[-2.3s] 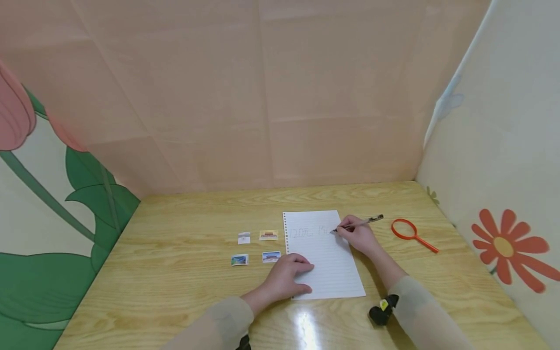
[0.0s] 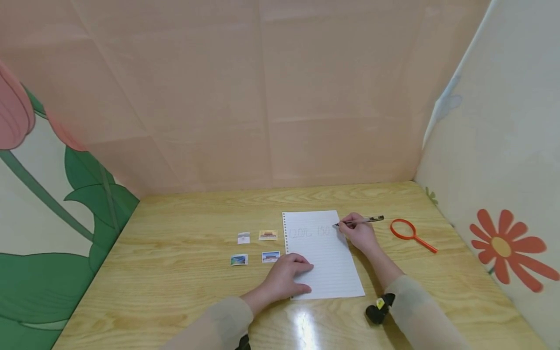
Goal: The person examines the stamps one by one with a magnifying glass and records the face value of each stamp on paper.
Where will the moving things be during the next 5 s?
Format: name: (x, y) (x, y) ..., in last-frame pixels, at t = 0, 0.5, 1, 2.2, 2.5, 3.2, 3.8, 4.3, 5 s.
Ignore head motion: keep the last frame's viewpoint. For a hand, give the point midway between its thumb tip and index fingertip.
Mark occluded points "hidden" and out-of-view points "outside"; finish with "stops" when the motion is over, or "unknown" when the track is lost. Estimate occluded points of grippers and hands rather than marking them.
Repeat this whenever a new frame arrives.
black pen: (359, 222) (361, 221) (360, 223) (362, 224) (365, 227) (362, 225) (360, 228) (370, 227) (374, 238)
right hand: (352, 225) (353, 224) (353, 225) (355, 228) (358, 231) (354, 229) (353, 233) (358, 227) (363, 229)

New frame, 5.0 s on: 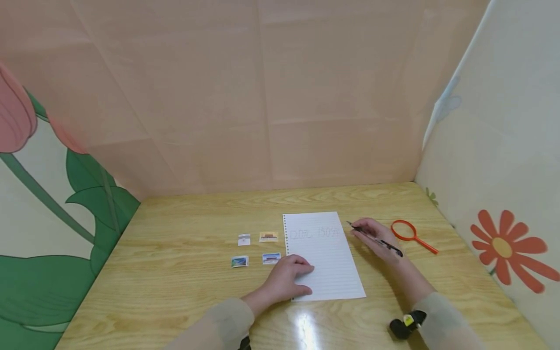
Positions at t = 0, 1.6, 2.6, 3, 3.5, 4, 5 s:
right hand: (364, 230) (378, 229) (376, 232) (377, 232) (403, 230) (434, 234) (432, 236)

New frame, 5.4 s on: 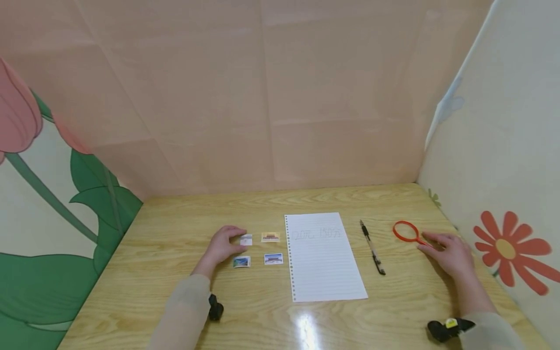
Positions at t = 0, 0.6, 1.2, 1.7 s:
red magnifying glass: (415, 237) (416, 238) (380, 227) (330, 230)
right hand: (433, 239) (434, 242) (396, 229) (344, 232)

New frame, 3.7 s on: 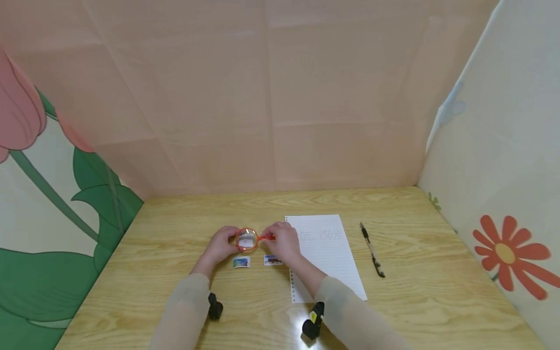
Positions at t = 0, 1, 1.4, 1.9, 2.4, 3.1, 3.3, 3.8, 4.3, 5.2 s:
red magnifying glass: (256, 238) (260, 238) (281, 236) (318, 233) (360, 233) (403, 239) (410, 243) (417, 244) stops
left hand: (253, 243) (254, 242) (255, 241) (256, 240) (263, 238) (305, 271) (310, 273) (312, 282) stops
right hand: (272, 240) (275, 240) (296, 238) (333, 235) (376, 236) (418, 243) (426, 247) (434, 249) (417, 235) (375, 232)

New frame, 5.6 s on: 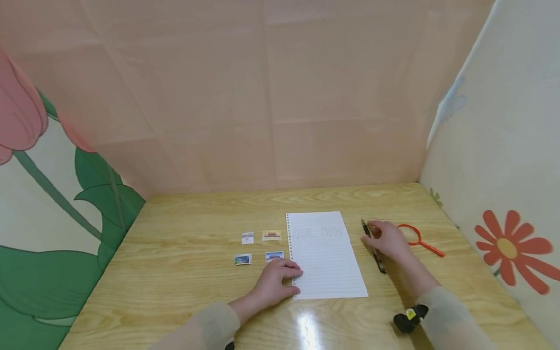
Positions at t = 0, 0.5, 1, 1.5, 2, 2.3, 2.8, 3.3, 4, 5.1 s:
black pen: (373, 246) (376, 246) (375, 247) (375, 246) (367, 241) (361, 239) (355, 227) (335, 239) (324, 242) (321, 241)
right hand: (375, 231) (376, 231) (378, 232) (379, 228) (373, 222) (365, 223) (345, 222) (325, 242) (316, 249) (315, 245)

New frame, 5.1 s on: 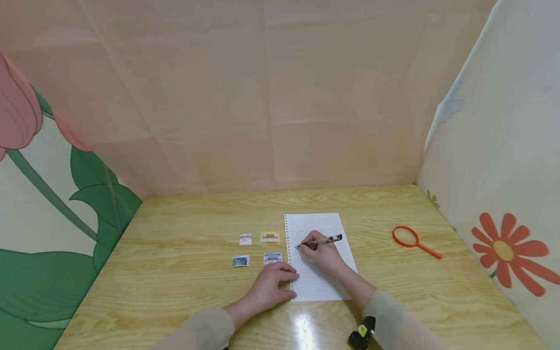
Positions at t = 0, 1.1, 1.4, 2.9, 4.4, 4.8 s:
right hand: (313, 246) (314, 259) (313, 256) (319, 248) stops

